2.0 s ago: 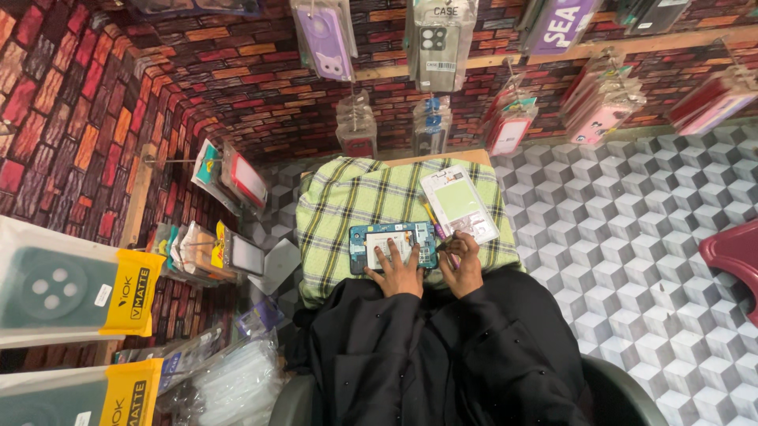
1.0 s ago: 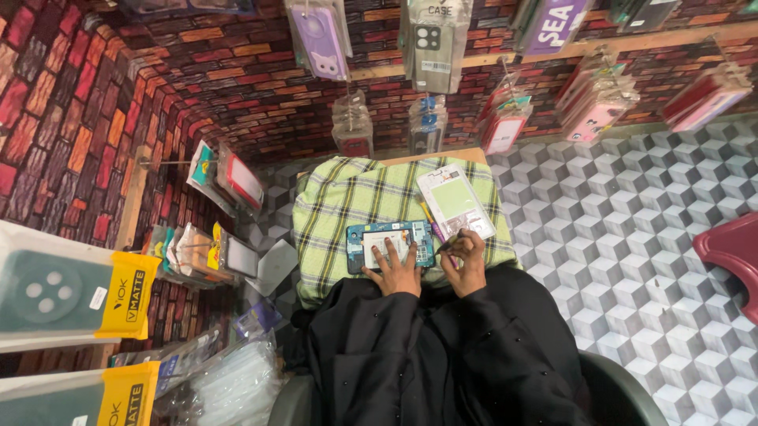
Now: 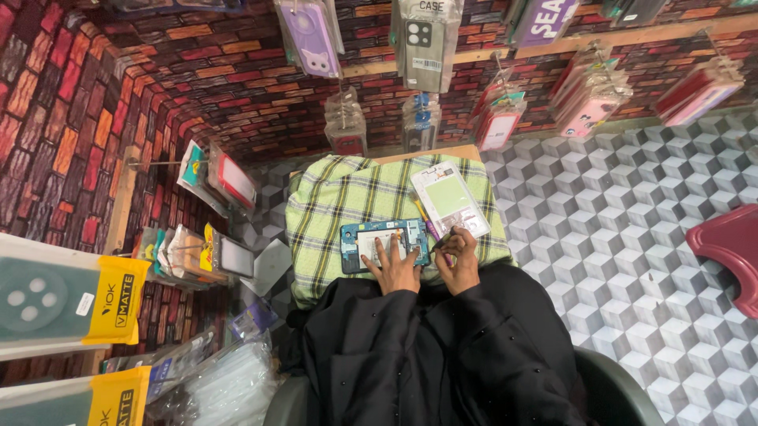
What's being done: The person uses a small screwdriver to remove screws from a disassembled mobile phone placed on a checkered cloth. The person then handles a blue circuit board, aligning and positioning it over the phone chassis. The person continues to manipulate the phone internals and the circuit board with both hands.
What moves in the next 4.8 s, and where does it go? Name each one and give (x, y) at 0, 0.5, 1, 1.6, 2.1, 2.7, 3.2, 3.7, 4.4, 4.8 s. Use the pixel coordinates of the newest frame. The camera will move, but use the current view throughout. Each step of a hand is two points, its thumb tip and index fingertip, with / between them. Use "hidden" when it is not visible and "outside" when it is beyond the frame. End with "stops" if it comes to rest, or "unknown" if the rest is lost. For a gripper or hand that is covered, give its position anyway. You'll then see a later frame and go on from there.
small dark screwdriver: (441, 244) (435, 248) (429, 253) (444, 247) (444, 246) (438, 243) (430, 242) (451, 232) (442, 219) (442, 217)
right hand: (437, 252)/(458, 228) (429, 256)/(444, 239) (425, 254)/(440, 241) (437, 252)/(465, 231) (435, 252)/(462, 231) (436, 250)/(450, 226) (426, 252)/(439, 229) (444, 239)/(469, 219) (442, 223)/(461, 214) (442, 222)/(459, 213)

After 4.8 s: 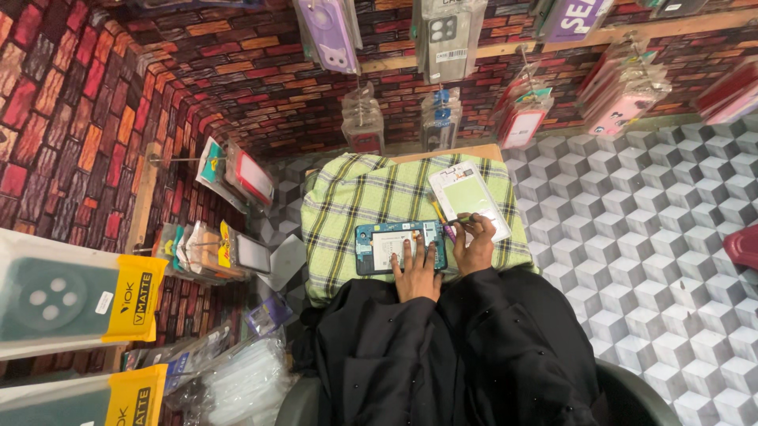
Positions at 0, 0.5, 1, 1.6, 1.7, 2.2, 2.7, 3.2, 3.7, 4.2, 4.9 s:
right hand: (456, 226)/(475, 217) (448, 222)/(458, 208) (433, 212)/(435, 193) (433, 204)/(438, 181) (433, 204)/(437, 181) (457, 228)/(472, 219) (455, 231)/(469, 225) (455, 232)/(464, 224) (456, 231)/(465, 220) (453, 232)/(463, 222) (448, 224)/(454, 205)

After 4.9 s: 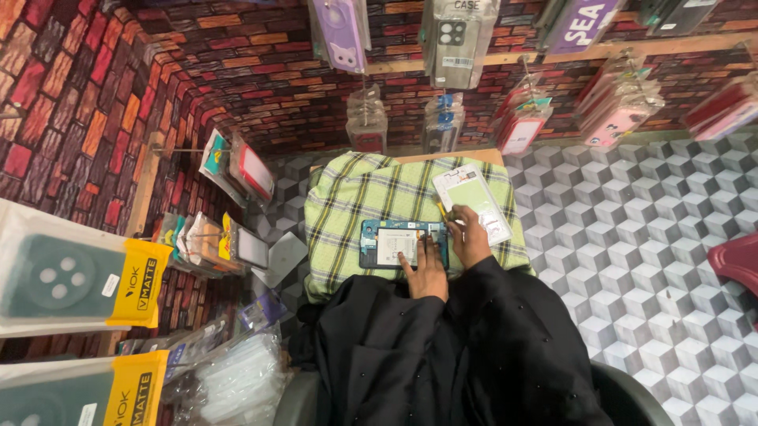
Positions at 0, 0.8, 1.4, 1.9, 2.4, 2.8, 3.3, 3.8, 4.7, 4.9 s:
small dark screwdriver: (452, 220) (454, 222) (456, 225) (457, 230) (463, 223) (459, 223) (453, 228) (451, 228) (454, 234) (454, 235)
right hand: (451, 224)/(459, 205) (450, 227)/(458, 207) (455, 232)/(470, 214) (454, 234)/(466, 222) (458, 227)/(481, 210) (452, 229)/(472, 212) (449, 230)/(457, 215) (445, 231)/(462, 218) (447, 239)/(467, 217) (447, 243)/(467, 216)

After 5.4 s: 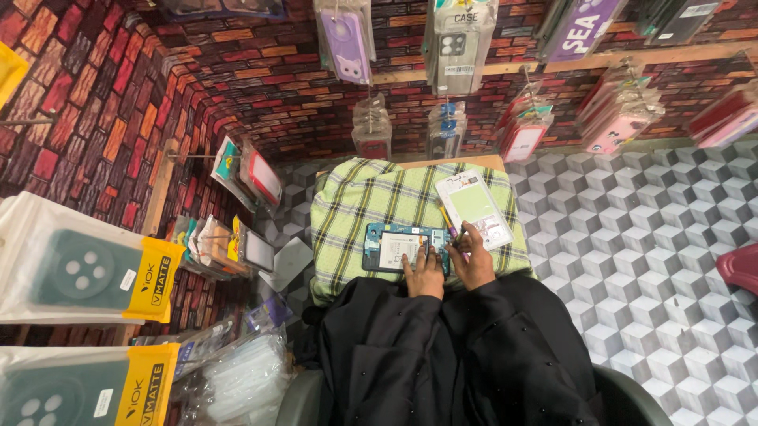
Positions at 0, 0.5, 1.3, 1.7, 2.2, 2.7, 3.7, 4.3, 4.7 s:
small dark screwdriver: (456, 239) (457, 253) (453, 256) (463, 255) hidden hidden hidden hidden hidden
left hand: (435, 271)/(437, 257) (438, 268)/(437, 257) (438, 275)/(437, 257) (438, 271)/(437, 255) (439, 270)/(431, 256) (375, 236)/(362, 233) (385, 242)/(369, 227) (421, 255)/(396, 224) (431, 263)/(408, 223)
right hand: (447, 247)/(467, 223) (448, 256)/(462, 245) (444, 260)/(461, 248) (460, 256)/(480, 243) (449, 271)/(441, 257) (434, 278)/(441, 258) (437, 279)/(441, 260) (442, 281)/(439, 259) (443, 277)/(440, 259)

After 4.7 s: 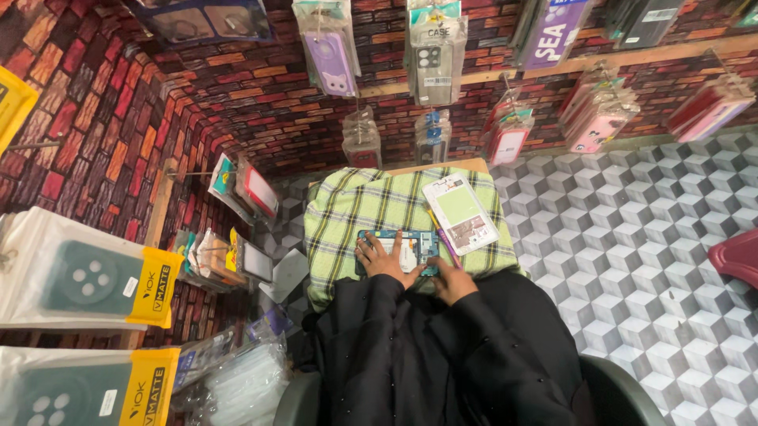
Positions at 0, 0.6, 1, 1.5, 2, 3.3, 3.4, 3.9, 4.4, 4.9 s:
small dark screwdriver: hidden (457, 248) (447, 253) (437, 256) (434, 257) hidden hidden hidden hidden hidden
right hand: (435, 280)/(431, 262) (456, 251)/(470, 237) (443, 258)/(452, 248) (436, 260)/(443, 253) (434, 262)/(440, 256) (443, 264)/(452, 238) (443, 265)/(451, 237) (438, 272)/(436, 244) (438, 273)/(434, 245) (446, 271)/(442, 242)

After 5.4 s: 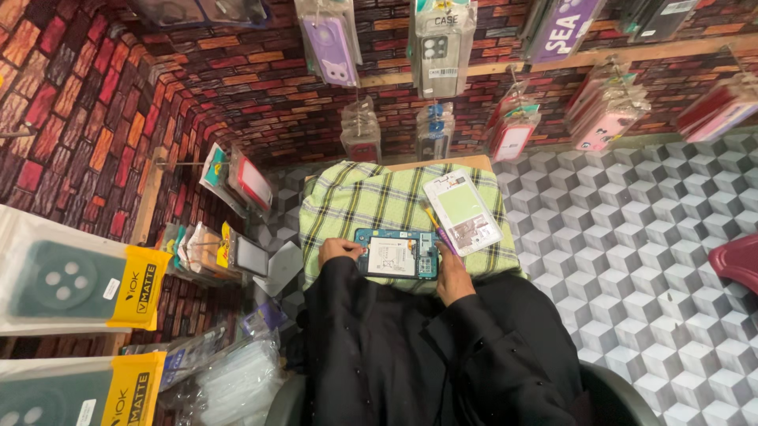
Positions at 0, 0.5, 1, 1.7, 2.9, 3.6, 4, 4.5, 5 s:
left hand: (362, 249)/(356, 247) (360, 239)/(358, 235) (362, 244)/(361, 240) (366, 253)/(364, 250) (358, 255)/(365, 249) (381, 249)/(373, 244) (355, 263)/(359, 253) (358, 254)/(360, 253) (352, 266)/(354, 247)

